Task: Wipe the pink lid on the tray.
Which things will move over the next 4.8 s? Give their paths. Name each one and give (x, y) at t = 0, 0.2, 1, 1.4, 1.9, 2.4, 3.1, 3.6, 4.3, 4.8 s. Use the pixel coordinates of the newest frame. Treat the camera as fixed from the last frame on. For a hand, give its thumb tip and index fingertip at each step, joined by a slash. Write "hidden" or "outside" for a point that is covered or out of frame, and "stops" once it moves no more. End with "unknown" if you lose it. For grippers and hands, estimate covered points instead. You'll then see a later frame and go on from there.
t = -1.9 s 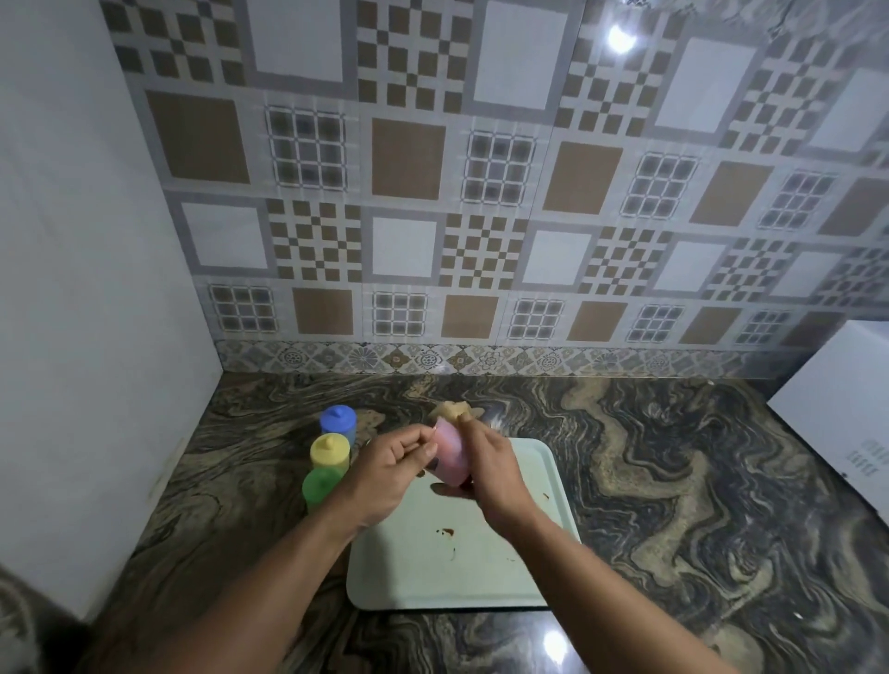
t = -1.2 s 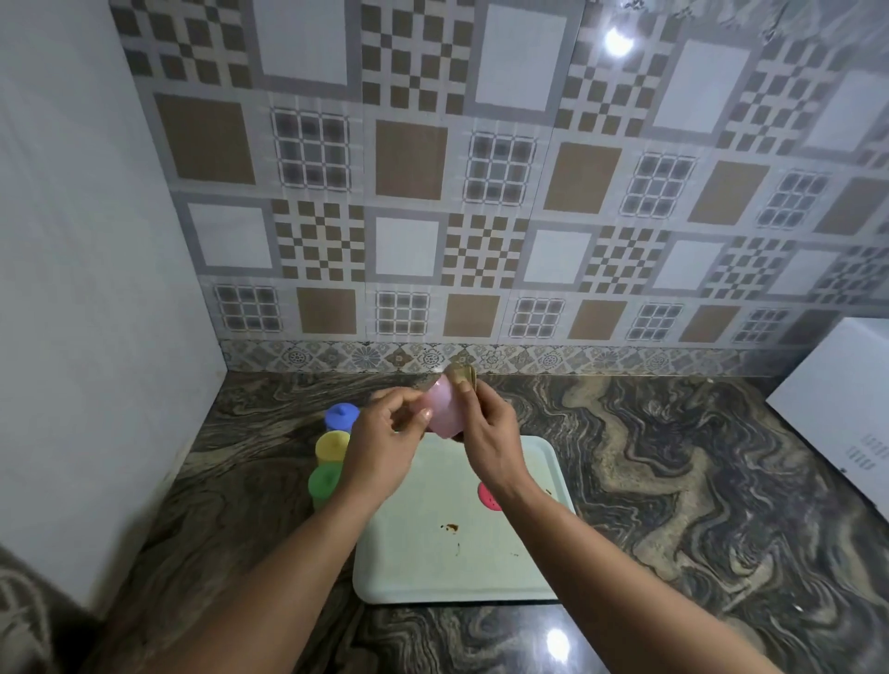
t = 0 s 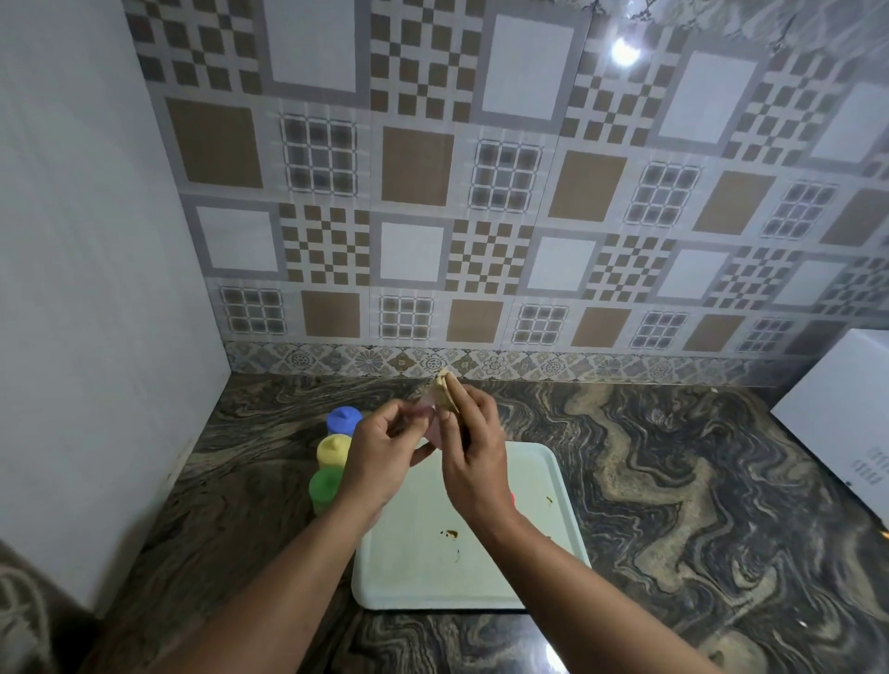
translucent pink cup: (431, 420) (439, 421) (423, 422) (431, 420) (434, 411) (410, 433) (317, 530) (328, 532) stops
pink lid with knob: (511, 499) (511, 499) (511, 499) (511, 499) (511, 499) (511, 499) (511, 499) (511, 499) (511, 499) (513, 463)
folded brown cloth: (443, 392) (451, 385) (474, 387) (453, 388) (456, 381) (427, 470) (426, 440) (457, 442) (565, 465) (544, 471)
left hand: (429, 415)/(434, 416) (429, 420)/(429, 421) (422, 433)/(421, 436) (429, 420)/(437, 407) (420, 410)/(424, 404) (409, 449)/(399, 458) (338, 546)/(319, 534) (349, 560)/(327, 532) (504, 520)/(482, 475) (518, 493)/(501, 465)
right hand: (448, 411)/(445, 382) (461, 392)/(431, 402) (481, 386)/(456, 388) (454, 398)/(434, 392) (457, 395)/(448, 376) (414, 436)/(389, 442) (445, 432)/(426, 435) (477, 434)/(462, 435) (588, 447)/(568, 451) (546, 464)/(539, 470)

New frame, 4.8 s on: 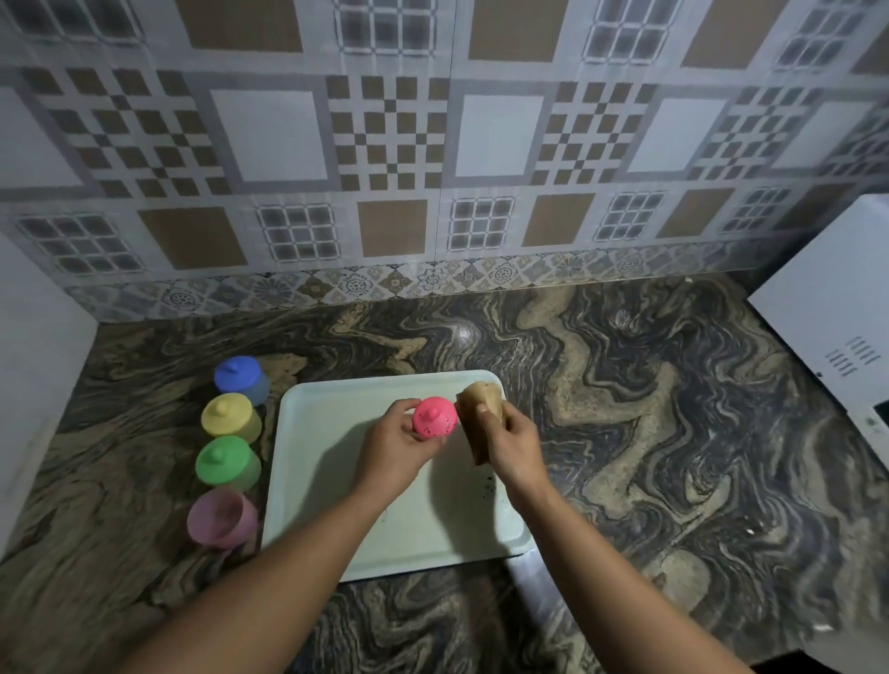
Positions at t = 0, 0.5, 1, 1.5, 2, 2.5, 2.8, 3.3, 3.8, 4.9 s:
pink lid with knob: (435, 417) (424, 436) (384, 480) (411, 496) (448, 478) (407, 466) (386, 466) (349, 499) (355, 535) (236, 516)
folded brown cloth: (478, 416) (460, 419) (458, 438) (460, 443) (463, 439) (438, 443) (433, 436) (402, 432) (389, 471) (320, 437)
left hand: (448, 444)/(429, 411) (415, 448)/(407, 419) (384, 478)/(387, 462) (401, 495)/(405, 480) (431, 480)/(438, 463) (397, 458)/(408, 434) (378, 473)/(381, 454) (318, 492)/(335, 473) (340, 529)/(349, 493) (255, 504)/(248, 456)
right hand: (482, 407)/(472, 415) (460, 419)/(435, 425) (464, 457)/(449, 421) (482, 467)/(458, 443) (488, 459)/(463, 436) (448, 462)/(431, 426) (445, 443)/(421, 433) (427, 453)/(400, 428) (414, 472)/(386, 458) (320, 447)/(310, 409)

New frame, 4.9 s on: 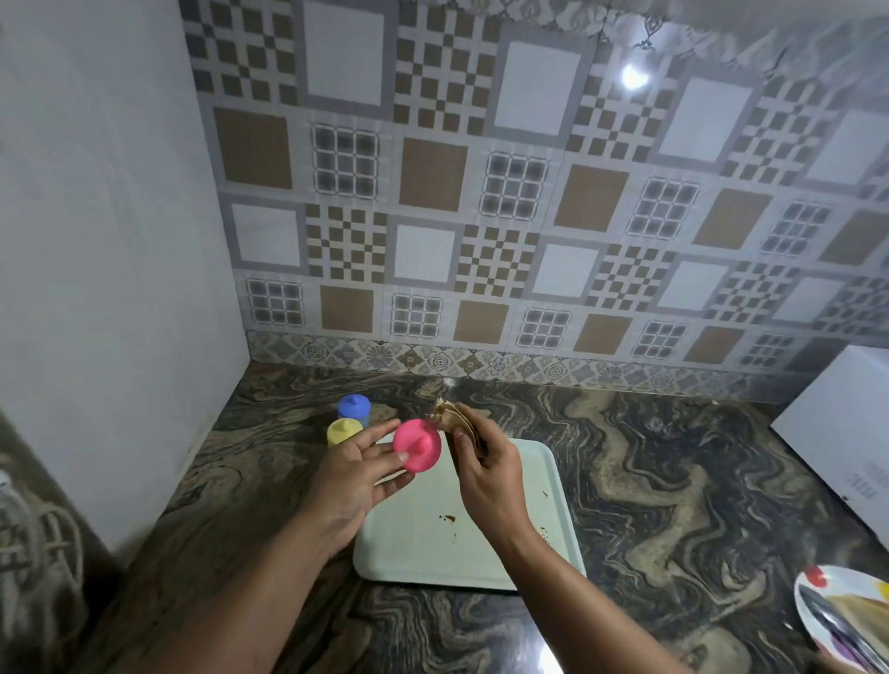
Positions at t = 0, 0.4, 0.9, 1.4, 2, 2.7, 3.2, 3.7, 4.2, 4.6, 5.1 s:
pink lid with knob: (417, 445) (409, 435) (406, 417) (405, 401) (410, 414) (413, 418) (413, 426) (397, 425) (399, 425) (401, 411) (397, 409)
folded brown cloth: (456, 421) (437, 422) (439, 407) (420, 409) (443, 404) (454, 419) (448, 412) (419, 438) (413, 451) (436, 390) (408, 419)
left hand: (407, 459)/(406, 428) (402, 452)/(404, 433) (402, 433)/(402, 410) (395, 421)/(401, 397) (403, 429)/(410, 406) (408, 426)/(406, 409) (412, 433)/(412, 437) (392, 439)/(394, 441) (393, 433)/(396, 437) (386, 421)/(403, 406) (394, 423)/(405, 415)
right hand: (456, 427)/(451, 403) (447, 423)/(438, 431) (454, 413)/(443, 407) (439, 420)/(425, 405) (455, 411)/(446, 396) (464, 422)/(452, 420) (446, 419)/(442, 416) (423, 451)/(416, 441) (412, 468)/(406, 464) (443, 405)/(429, 389) (425, 438)/(410, 415)

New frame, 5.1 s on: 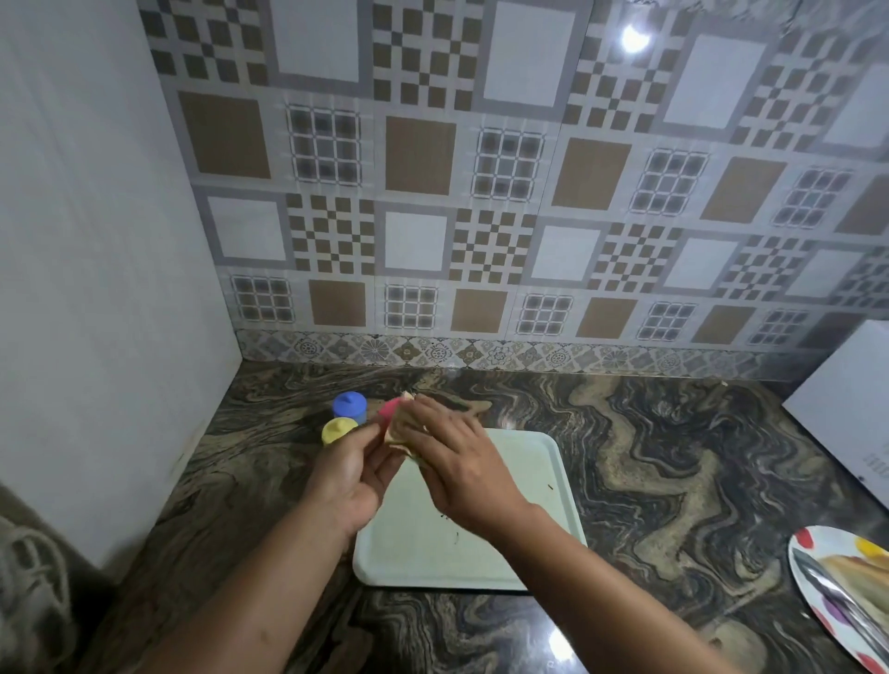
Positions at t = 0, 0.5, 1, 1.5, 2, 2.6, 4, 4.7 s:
pink lid with knob: (389, 411) (389, 423) (395, 432) (406, 443) (409, 449) (404, 443) (320, 481) (338, 504)
folded brown cloth: (400, 424) (405, 433) (416, 422) (424, 415) (443, 428) (438, 448) (428, 450) (439, 460)
left hand: (387, 426)/(398, 418) (388, 432)/(398, 422) (389, 434)/(403, 417) (393, 443)/(402, 430) (393, 441)/(395, 421) (418, 459)/(401, 422) (333, 500)/(321, 453) (347, 521)/(339, 488)
right hand: (420, 443)/(402, 419) (426, 452)/(407, 428) (425, 443)/(412, 407) (455, 434)/(426, 399) (420, 449)/(418, 435) (440, 439)/(419, 443) (437, 446)/(431, 444) (448, 454)/(442, 450)

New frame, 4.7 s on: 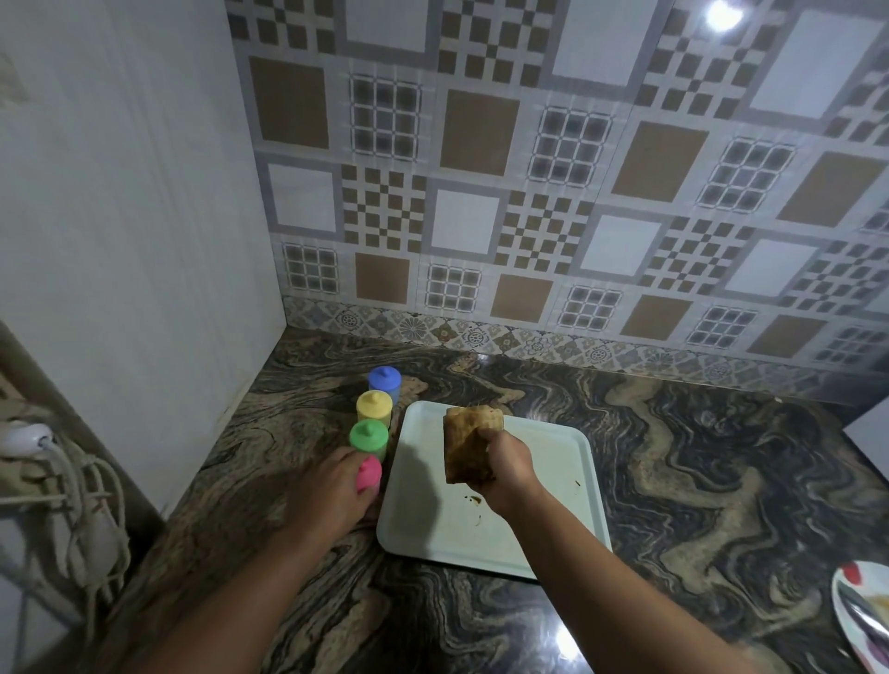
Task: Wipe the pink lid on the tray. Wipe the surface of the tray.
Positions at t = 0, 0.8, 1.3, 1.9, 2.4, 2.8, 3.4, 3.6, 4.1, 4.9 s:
folded brown cloth: (469, 442) (469, 445) (504, 472) (467, 473) (497, 446) (463, 539) (445, 498) (441, 440) (521, 468) (549, 527)
left hand: (375, 489)/(370, 457) (371, 490)/(370, 455) (374, 493)/(364, 452) (416, 551)/(394, 513) (418, 554)/(393, 509) (418, 557)/(396, 515) (421, 555)/(394, 512) (421, 551)/(391, 506) (423, 553)/(393, 506) (429, 555)/(392, 531)
right hand: (479, 437)/(473, 433) (482, 441)/(474, 433) (511, 466)/(504, 467) (480, 496)/(465, 471) (501, 446)/(490, 442) (484, 544)/(458, 523) (462, 495)/(444, 488) (451, 448)/(442, 433) (536, 469)/(524, 469) (576, 543)/(547, 516)

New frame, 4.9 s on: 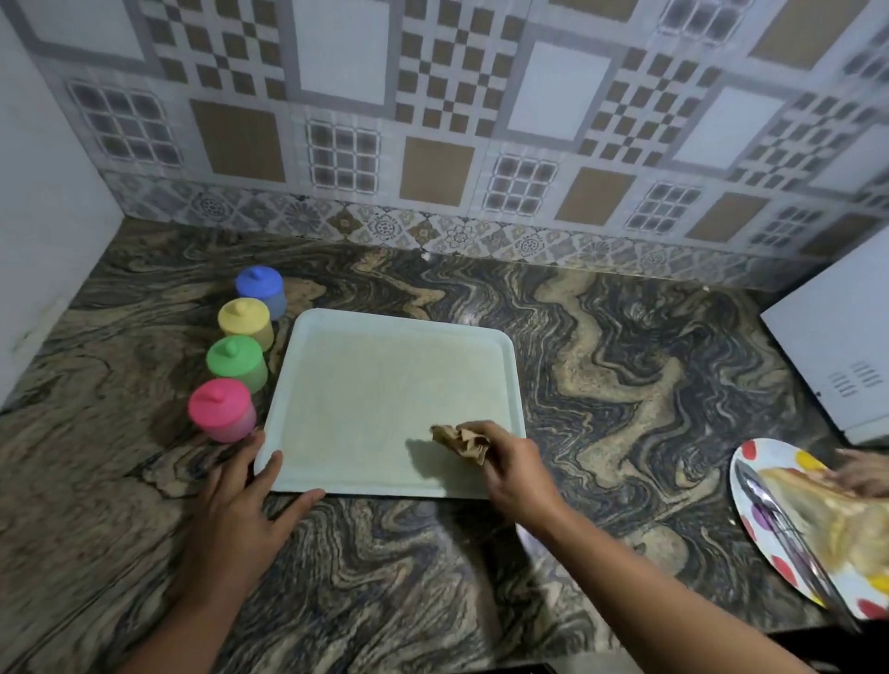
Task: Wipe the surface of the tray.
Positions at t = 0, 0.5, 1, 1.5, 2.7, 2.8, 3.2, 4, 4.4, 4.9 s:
folded brown cloth: (461, 443) (405, 440) (398, 450) (378, 429) (463, 328) (418, 375) (428, 356) (316, 466) (326, 403) (339, 356)
left hand: (316, 491)/(279, 464) (317, 494)/(276, 463) (316, 494)/(278, 464) (317, 494)/(280, 464) (314, 493)/(281, 463) (316, 494)/(282, 462) (314, 493)/(281, 462) (311, 492)/(254, 426) (295, 466)/(267, 436) (282, 472)/(274, 452)
right hand: (489, 457)/(459, 432) (432, 457)/(406, 430) (412, 470)/(398, 439) (392, 429)/(376, 425) (467, 348)/(464, 340) (421, 384)/(417, 366) (432, 367)/(417, 352) (314, 482)/(298, 457) (327, 427)/(320, 399) (327, 372)/(330, 354)

